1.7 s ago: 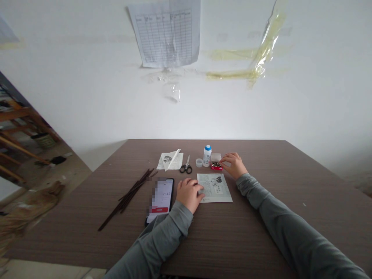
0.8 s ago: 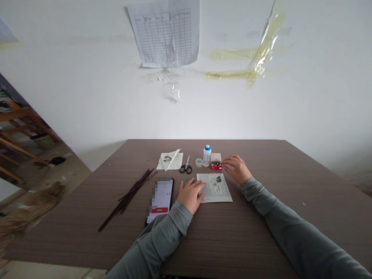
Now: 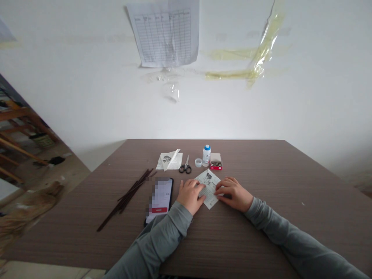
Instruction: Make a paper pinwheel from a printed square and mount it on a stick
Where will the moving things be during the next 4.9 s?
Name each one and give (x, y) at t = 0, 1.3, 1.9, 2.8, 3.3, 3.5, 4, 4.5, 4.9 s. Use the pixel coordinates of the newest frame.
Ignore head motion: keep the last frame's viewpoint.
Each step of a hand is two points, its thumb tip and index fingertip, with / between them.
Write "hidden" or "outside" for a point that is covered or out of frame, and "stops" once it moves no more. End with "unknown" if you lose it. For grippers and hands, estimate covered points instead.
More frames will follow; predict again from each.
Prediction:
left hand: (201, 197)/(207, 190) (200, 195)/(204, 187) (200, 196)/(204, 186) (200, 197)/(203, 187) (199, 198)/(202, 189) (200, 197)/(201, 185) (200, 198)/(204, 181) (200, 197)/(207, 184) (203, 196)/(208, 188)
right hand: (216, 196)/(213, 197) (210, 183)/(210, 185) (210, 198)/(210, 193) (218, 190)/(208, 190) (211, 188)/(211, 192) (210, 186)/(212, 188) (214, 183)/(210, 184) (212, 184)/(210, 187) (212, 185)/(211, 189)

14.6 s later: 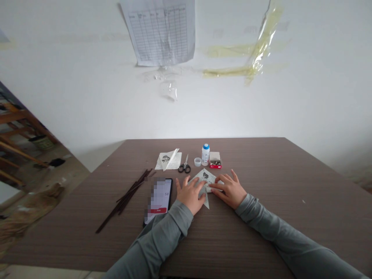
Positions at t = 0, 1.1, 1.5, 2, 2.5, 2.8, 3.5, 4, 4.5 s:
left hand: (201, 194)/(206, 183) (199, 194)/(207, 188) (199, 194)/(207, 189) (200, 194)/(208, 189) (200, 194)/(208, 187) (201, 193)/(206, 186) (201, 195)/(207, 188) (196, 193)/(201, 185) (194, 191)/(202, 184)
right hand: (211, 188)/(206, 186) (212, 187)/(206, 186) (212, 187)/(207, 186) (212, 187)/(207, 186) (211, 187)/(206, 186) (212, 187)/(206, 187) (210, 187)/(206, 186) (212, 185)/(209, 188) (220, 186)/(208, 182)

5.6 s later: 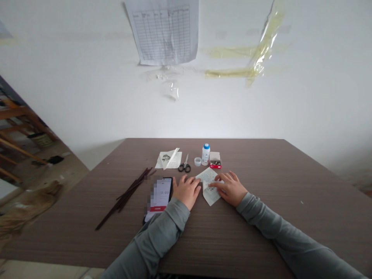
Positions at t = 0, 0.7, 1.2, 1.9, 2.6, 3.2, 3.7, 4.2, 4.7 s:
white glue bottle with blue top: (206, 154) (206, 154) (206, 154) (205, 154) (223, 157) (228, 162) (215, 171) stops
left hand: (196, 187)/(202, 181) (201, 194)/(203, 181) (197, 189)/(197, 180) (196, 188)/(197, 182) (201, 191)/(202, 181) (203, 195)/(203, 183) stops
right hand: (218, 188)/(208, 186) (217, 184)/(209, 179) (214, 165)/(206, 159) (210, 159)/(199, 153) (229, 157)/(215, 152) (216, 167)/(219, 167) (208, 176)/(215, 179) stops

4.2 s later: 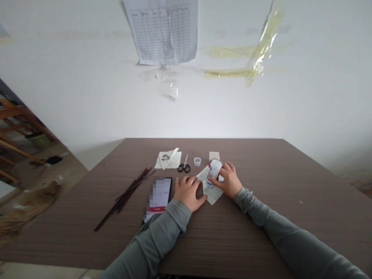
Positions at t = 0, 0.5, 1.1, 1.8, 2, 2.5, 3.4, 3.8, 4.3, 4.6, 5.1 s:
white glue bottle with blue top: (214, 173) (214, 173) (214, 173) (223, 168) (222, 169) (225, 164) (226, 164) (226, 165) (225, 165) (224, 163) (211, 150)
right hand: (207, 178)/(214, 181) (209, 176)/(216, 180) (208, 176)/(216, 180) (217, 169)/(215, 162) (224, 170)/(217, 159) (226, 169)/(219, 160) (221, 163)/(236, 168) (222, 168)/(234, 162) (223, 166)/(226, 161) (221, 163)/(225, 159) (206, 150)/(213, 148)

